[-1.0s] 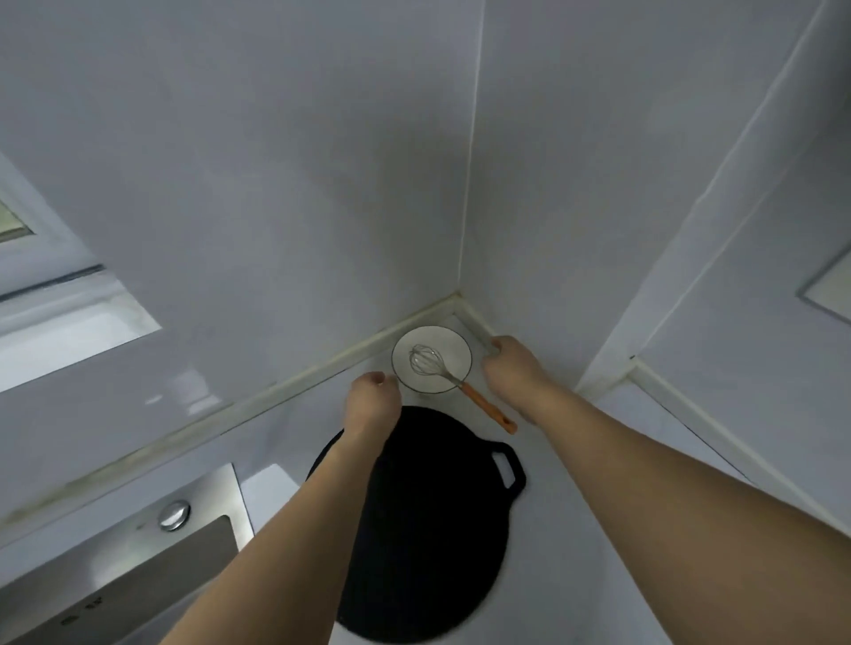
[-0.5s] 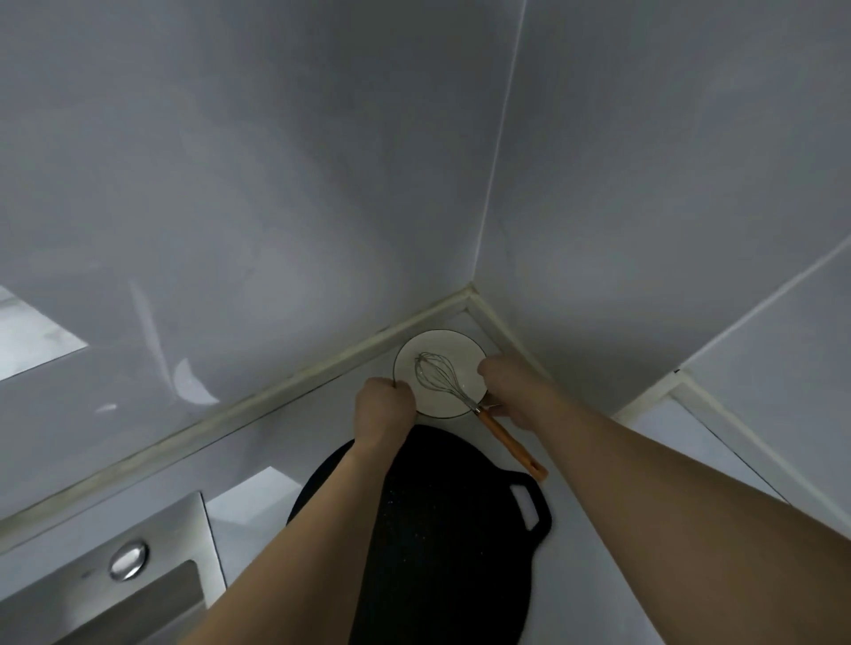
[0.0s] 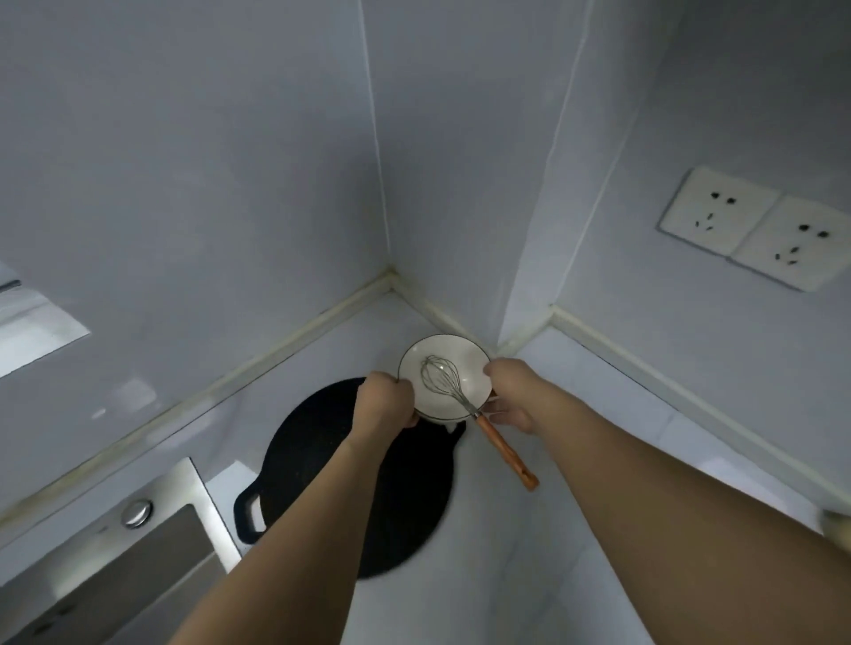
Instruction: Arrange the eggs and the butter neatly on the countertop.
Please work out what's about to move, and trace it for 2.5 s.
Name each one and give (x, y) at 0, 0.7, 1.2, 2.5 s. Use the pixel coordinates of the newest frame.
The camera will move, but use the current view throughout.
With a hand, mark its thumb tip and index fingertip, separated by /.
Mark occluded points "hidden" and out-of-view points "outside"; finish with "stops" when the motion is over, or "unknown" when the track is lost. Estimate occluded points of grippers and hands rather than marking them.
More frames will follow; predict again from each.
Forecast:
white bowl with dark rim: (445, 378) (741, 511) (803, 513) (817, 507)
whisk with orange handle: (476, 415) (761, 578) (803, 573) (810, 554)
left hand: (401, 393)/(411, 400) (674, 488)/(682, 498) (742, 472)/(745, 486) (742, 463)/(735, 483)
right hand: (484, 375)/(472, 382) (809, 543)/(786, 545) outside/(834, 557) outside

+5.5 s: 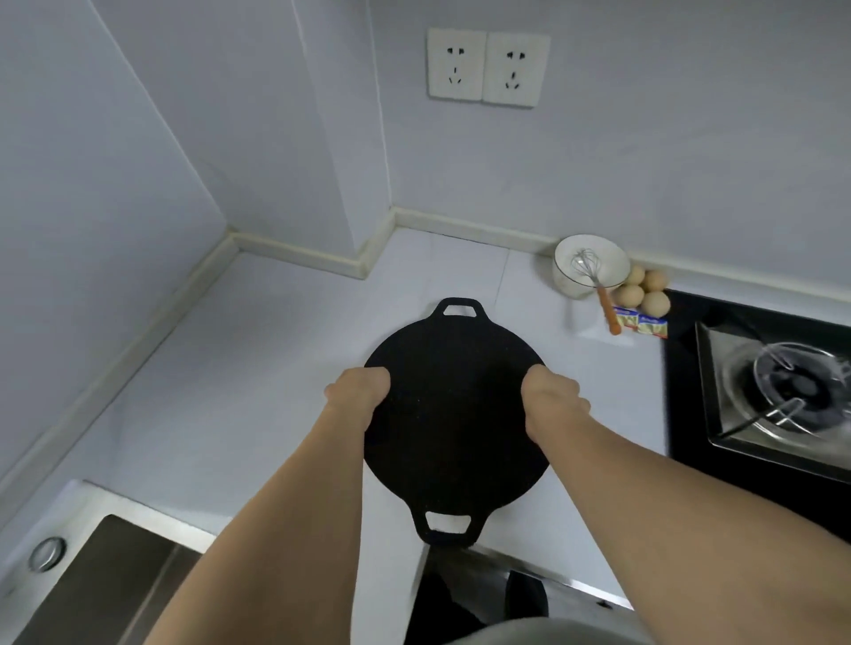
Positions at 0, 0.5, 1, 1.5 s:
black two-handled griddle pan: (455, 416) (532, 412) (552, 403) (557, 401)
left hand: (382, 385)/(374, 394) (472, 374)/(449, 376) (493, 365)/(475, 371) (501, 365)/(487, 370)
right hand: (536, 373)/(552, 386) (631, 388)/(646, 391) (636, 385)/(659, 388) (630, 383)/(655, 386)

